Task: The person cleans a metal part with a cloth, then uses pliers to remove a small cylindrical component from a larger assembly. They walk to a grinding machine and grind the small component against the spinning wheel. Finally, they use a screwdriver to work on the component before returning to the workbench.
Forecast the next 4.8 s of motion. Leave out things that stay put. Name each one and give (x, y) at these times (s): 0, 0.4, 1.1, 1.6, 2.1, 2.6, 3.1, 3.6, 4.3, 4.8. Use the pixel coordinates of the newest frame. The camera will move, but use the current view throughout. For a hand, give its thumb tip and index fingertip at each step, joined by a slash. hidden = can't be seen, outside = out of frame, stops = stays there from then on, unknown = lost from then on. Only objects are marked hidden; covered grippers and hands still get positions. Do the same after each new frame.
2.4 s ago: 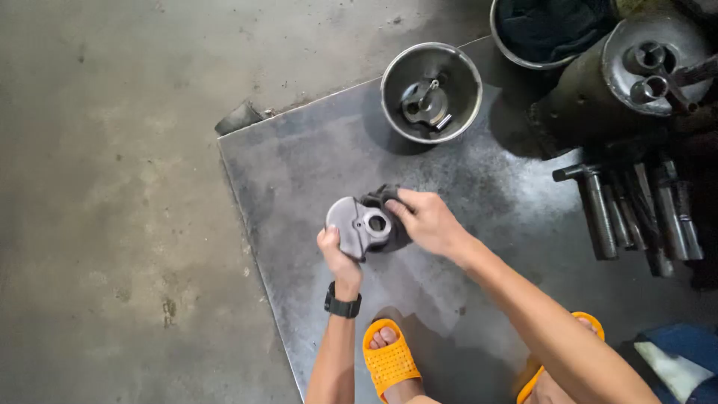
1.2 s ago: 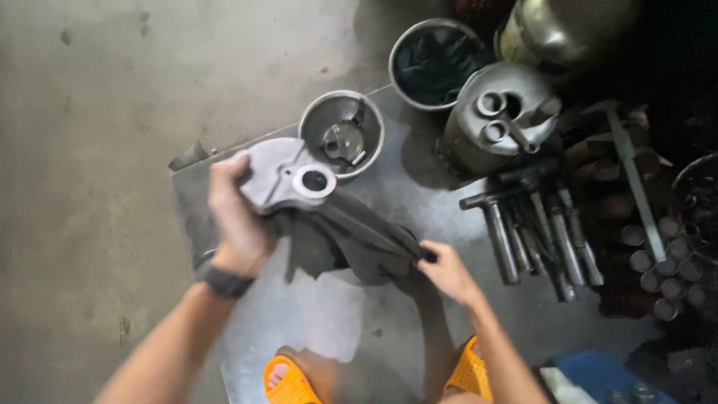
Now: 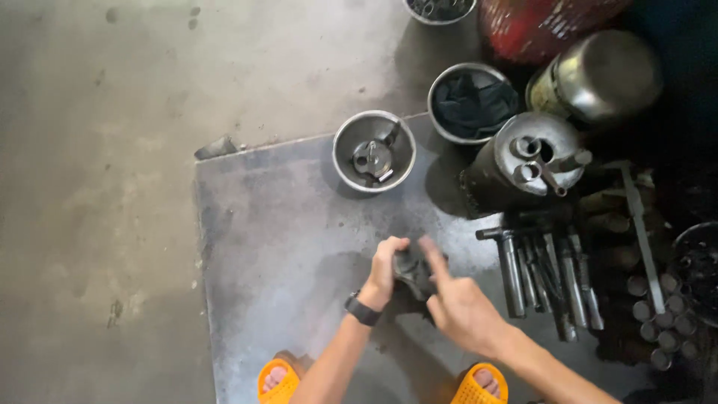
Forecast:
steel crankshaft half: (406, 263) (429, 270) (495, 301) (483, 266) (364, 158) (358, 133) (363, 151) stops
dark gray cloth: (417, 275) (445, 305) (428, 278) (428, 278) (428, 278) (428, 278) (428, 278) (428, 278) (395, 274) (416, 243)
left hand: (395, 241)/(406, 247) (433, 277)/(425, 268) (480, 283)/(470, 295) (478, 263)/(484, 239) (362, 159)/(357, 143) (356, 130)/(352, 116) (353, 154)/(355, 141) (361, 222)/(360, 219) (405, 295)/(399, 230) (410, 279)/(419, 195)
right hand: (438, 304)/(432, 238) (464, 291)/(451, 270) (468, 324)/(510, 264) (506, 248)/(480, 237) (417, 258)/(426, 208) (427, 237)/(428, 209) (426, 232)/(426, 208) (417, 260)/(425, 208) (400, 274)/(400, 254) (424, 245)/(427, 222)

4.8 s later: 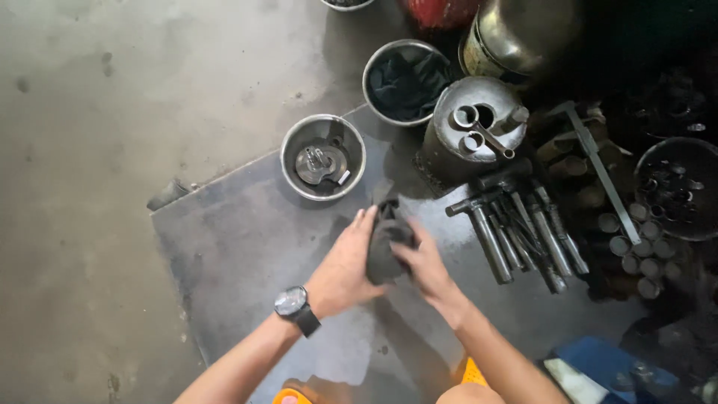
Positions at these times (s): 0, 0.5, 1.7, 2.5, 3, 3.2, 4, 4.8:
dark gray cloth: (388, 244) (405, 79) stops
metal pliers: hidden hidden hidden (545, 309) (460, 236) (384, 204) (338, 180) (346, 188)
small needle roller bearing: (472, 143) (472, 143) (472, 143) (357, 182) (298, 202) (306, 209) (316, 178) (331, 186)
left hand: (384, 288)/(372, 202) (334, 247)/(317, 204) (363, 265)/(365, 240) (436, 164)/(438, 158) (306, 206)/(298, 202) (310, 217)/(300, 200) (321, 187)/(312, 171) (329, 186)/(334, 182)
right hand: (394, 246)/(393, 222) (381, 120)/(380, 99) (501, 236)/(514, 226) (547, 310)/(535, 306) (445, 247)/(437, 227) (389, 219)/(370, 192) (347, 188)/(356, 187) (364, 192)/(368, 189)

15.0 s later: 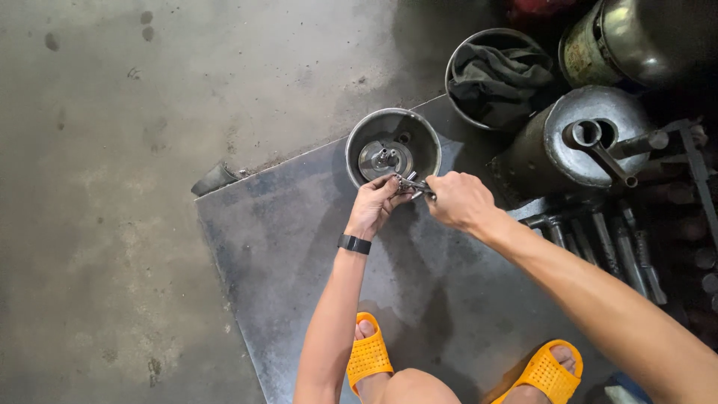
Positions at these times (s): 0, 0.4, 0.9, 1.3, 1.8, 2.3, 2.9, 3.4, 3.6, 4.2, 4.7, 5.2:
metal pliers: (418, 186) (418, 187) (418, 187) (421, 188) (430, 179) (476, 219) (478, 243) stops
small needle roller bearing: (398, 180) (394, 180) (394, 180) (397, 180) (397, 179) (398, 185) (391, 172) outside outside outside outside outside
left hand: (395, 179)/(397, 175) (392, 179)/(396, 172) (393, 183)/(396, 172) (393, 182)/(399, 175) (398, 183)/(396, 172) (401, 190)/(394, 190) (386, 170)/(390, 170) outside outside outside outside outside
right hand: (430, 200)/(438, 196) (424, 199)/(434, 201) (424, 202)/(438, 201) (427, 201)/(438, 205) (449, 192)/(454, 188) (477, 228)/(495, 210) (435, 183)/(432, 170) (450, 12)/(458, 20) outside outside outside outside

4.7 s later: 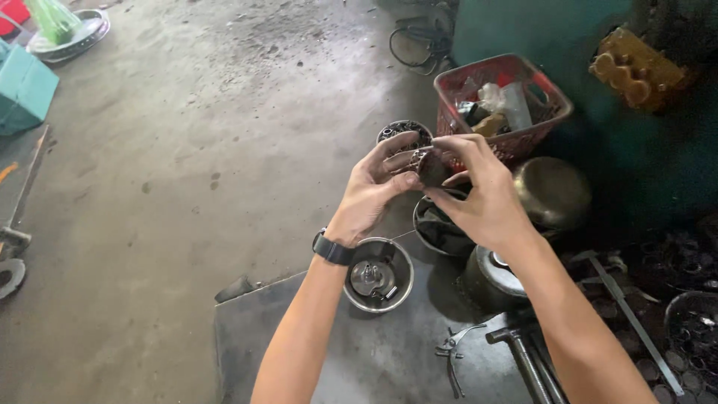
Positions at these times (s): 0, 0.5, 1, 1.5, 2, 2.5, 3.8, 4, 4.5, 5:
small needle roller bearing: (422, 158) (435, 166) (468, 200) (493, 226) (513, 246) (513, 246) (513, 246) hidden hidden hidden
stepped cylindrical steel pin: (542, 265) (542, 265) (542, 265) (524, 266) (503, 267) (478, 268) hidden outside outside outside
left hand: (416, 178)/(409, 134) (428, 175)/(425, 146) (477, 201)/(479, 191) (481, 234)/(480, 222) (546, 265)/(548, 258) (475, 280)/(476, 256) unknown
right hand: (428, 189)/(433, 139) (430, 188)/(434, 153) (514, 215)/(535, 197) (506, 231)/(531, 223) (538, 159)/(543, 149) (564, 199)/(560, 181) unknown

